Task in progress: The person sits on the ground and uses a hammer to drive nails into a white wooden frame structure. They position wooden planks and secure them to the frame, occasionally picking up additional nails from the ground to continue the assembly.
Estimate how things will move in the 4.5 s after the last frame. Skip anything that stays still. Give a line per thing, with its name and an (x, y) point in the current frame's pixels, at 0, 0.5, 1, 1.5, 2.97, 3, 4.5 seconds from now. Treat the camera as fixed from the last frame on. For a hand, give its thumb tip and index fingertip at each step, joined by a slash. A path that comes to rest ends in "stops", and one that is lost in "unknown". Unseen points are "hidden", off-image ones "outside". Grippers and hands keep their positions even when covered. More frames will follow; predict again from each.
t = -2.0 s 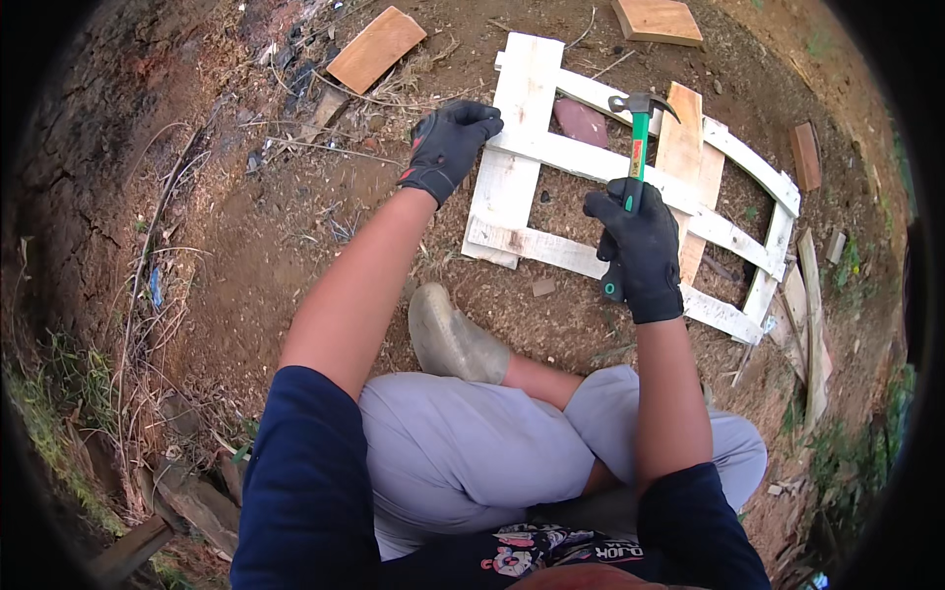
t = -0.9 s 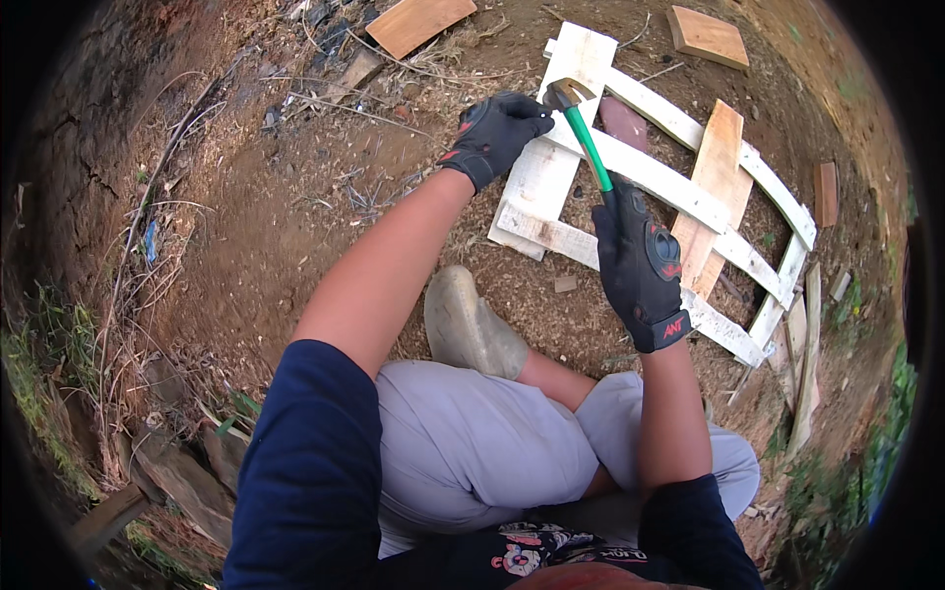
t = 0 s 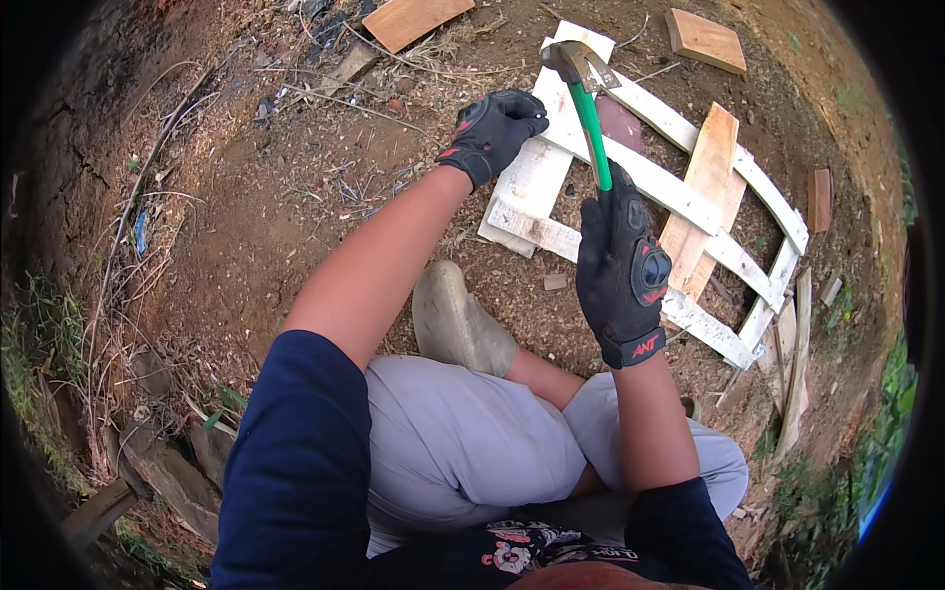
green-handled claw hammer: (596, 150) (582, 170) (597, 155) (631, 144) (611, 140) (632, 135) (773, 272)
white wooden frame with one bare plank: (626, 167) (626, 167) (626, 167) (626, 167) (626, 167) (626, 167) (739, 213)
left hand: (546, 126)/(539, 118) (543, 126)/(532, 102) (541, 239)/(497, 155) unknown
right hand: (593, 208)/(610, 169) (593, 218)/(599, 186) (597, 209)/(610, 176) (609, 200)/(618, 180) (603, 206)/(607, 198) (609, 203)/(612, 193) (757, 281)/(748, 295)

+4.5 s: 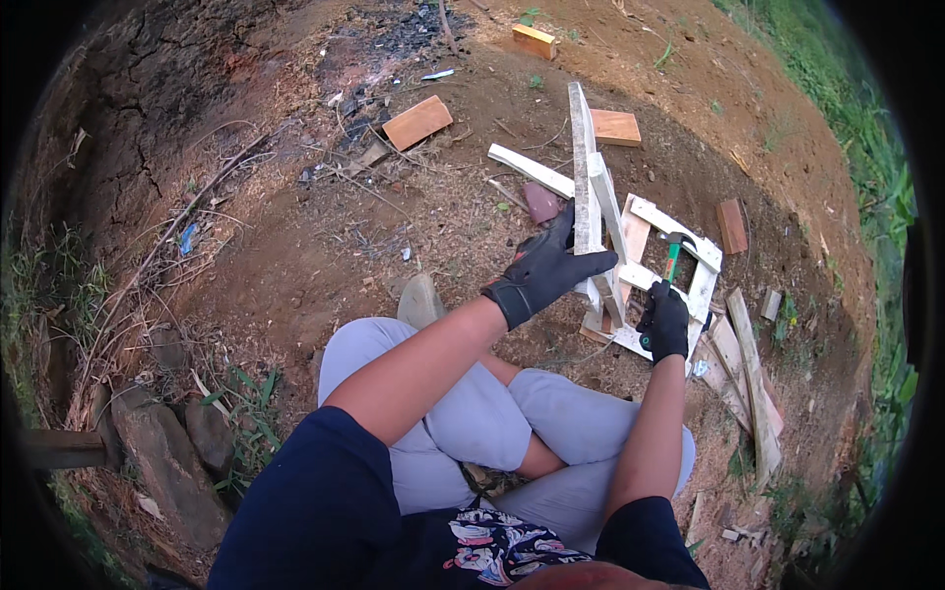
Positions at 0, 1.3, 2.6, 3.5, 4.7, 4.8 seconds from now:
green-handled claw hammer: (669, 271) hidden (644, 266) (637, 264) (652, 266) (655, 267)
white wooden frame with one bare plank: (605, 221) (650, 243) (597, 228) (560, 215) (544, 225) (547, 227)
left hand: (613, 259)/(593, 199) (656, 311)/(637, 263) (574, 224)/(563, 206) (496, 206)/(485, 212) (473, 232)/(458, 212) (499, 250)/(484, 218)
right hand: (657, 282)/(653, 295) (656, 290)/(649, 297) (633, 280)/(632, 292) (625, 280)/(625, 296) (636, 277)/(633, 290) (639, 280)/(636, 293)

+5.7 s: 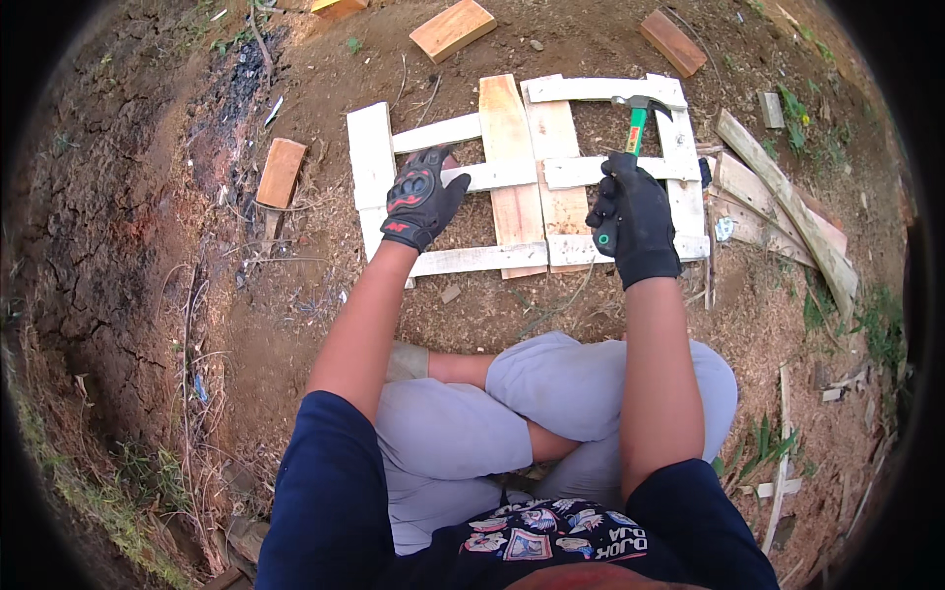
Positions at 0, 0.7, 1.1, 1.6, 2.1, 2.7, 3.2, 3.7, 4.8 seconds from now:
narrow white wooden slat: (431, 134) (425, 121) (406, 22) (402, 250) (412, 281) stops
left hand: (468, 181)/(445, 153) (439, 118)/(437, 100) (417, 20)/(402, 7) (437, 252)/(418, 217) (449, 271)/(442, 242) (437, 267)/(442, 248) stops

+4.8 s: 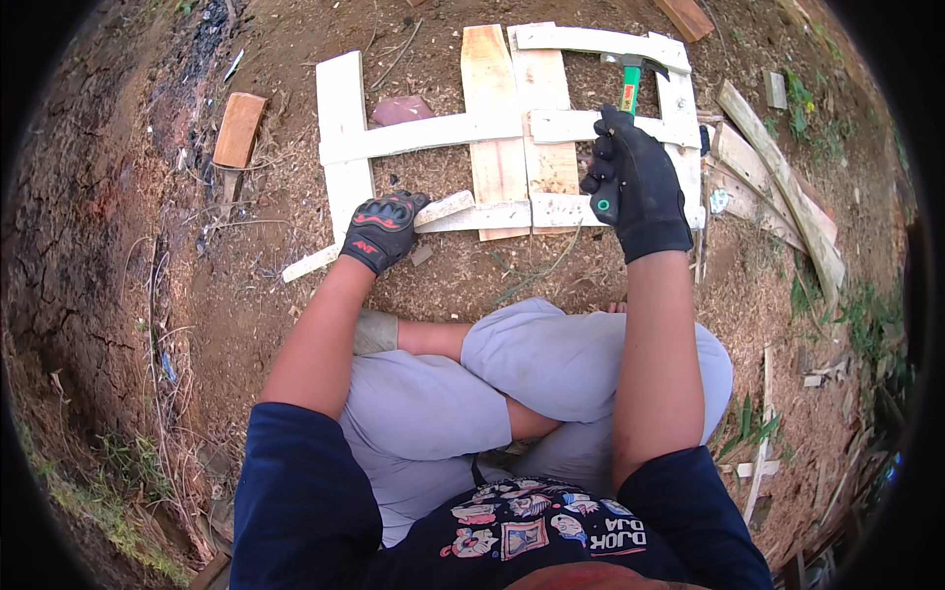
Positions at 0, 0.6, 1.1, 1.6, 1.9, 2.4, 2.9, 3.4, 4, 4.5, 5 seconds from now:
green-handled claw hammer: (628, 109) (628, 113) (624, 109) (629, 113) (594, 118) stops
narrow white wooden slat: (378, 235) (380, 234) (297, 157) (276, 156) (298, 150) (334, 158) (402, 57) (412, 62) stops
left hand: (409, 223)/(421, 205) (419, 222)/(422, 207) (311, 133)/(309, 150) (313, 144)/(268, 133) (326, 150)/(286, 135) (359, 148)/(353, 98) (432, 50)/(447, 20) (448, 71)/(464, 45) (446, 64)/(466, 41) (449, 66)/(471, 38) (449, 65)/(469, 34)
right hand: (607, 106)/(603, 126) (608, 111)/(604, 129) (606, 105)/(601, 127) (611, 111)/(607, 127) (568, 121)/(577, 144) (562, 127)/(569, 153) (568, 125)/(573, 154) (568, 128)/(574, 157) (559, 131)/(570, 148) (564, 133)/(572, 150) (569, 131)/(575, 149)

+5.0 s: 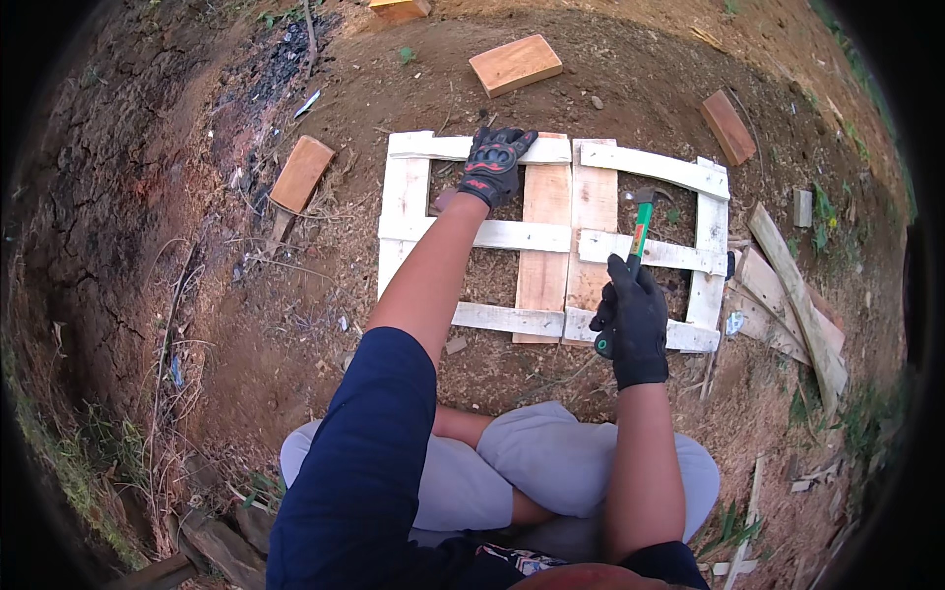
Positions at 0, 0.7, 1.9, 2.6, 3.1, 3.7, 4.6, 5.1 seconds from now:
left hand: (511, 164)/(535, 136) (514, 160)/(527, 133) (514, 162)/(529, 135) (513, 163)/(527, 134) (514, 164)/(528, 134) (513, 163)/(525, 130) (447, 152)/(432, 118) (488, 164)/(468, 127)

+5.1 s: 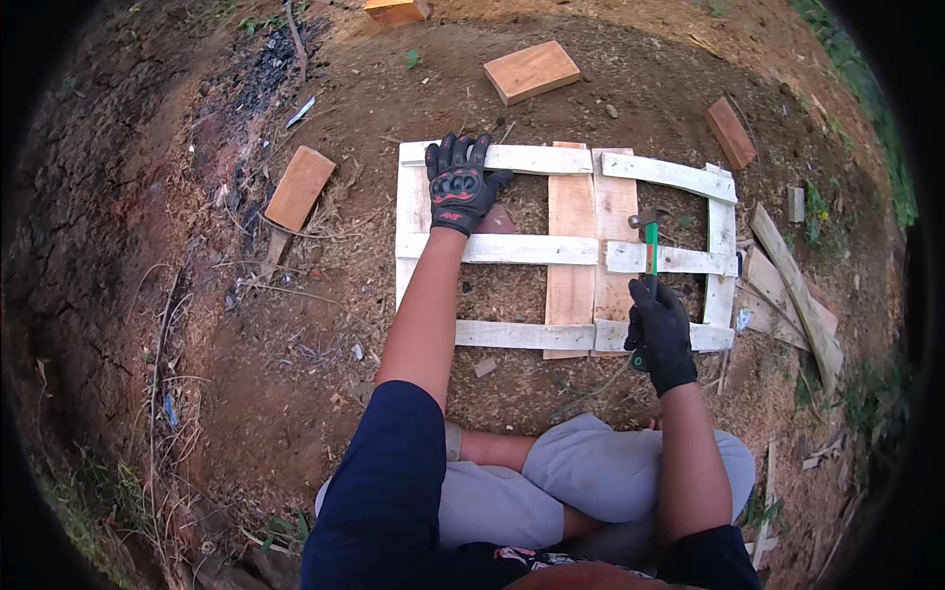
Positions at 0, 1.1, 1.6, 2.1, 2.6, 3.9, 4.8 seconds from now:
green-handled claw hammer: (651, 271) (655, 262) (656, 265) (653, 266) (652, 265) (629, 261) (639, 269)
left hand: (507, 175)/(484, 136) (314, 341)/(310, 321) (342, 341)/(331, 313) (347, 341)/(336, 315) (346, 342)/(336, 330) (564, 141)/(554, 138) (571, 145)/(561, 141)
right hand: (634, 284)/(636, 295) (641, 267)/(638, 282) (644, 268)/(642, 283) (640, 273)/(638, 285) (634, 276)/(637, 288) (607, 277)/(609, 292) (610, 290)/(619, 309)

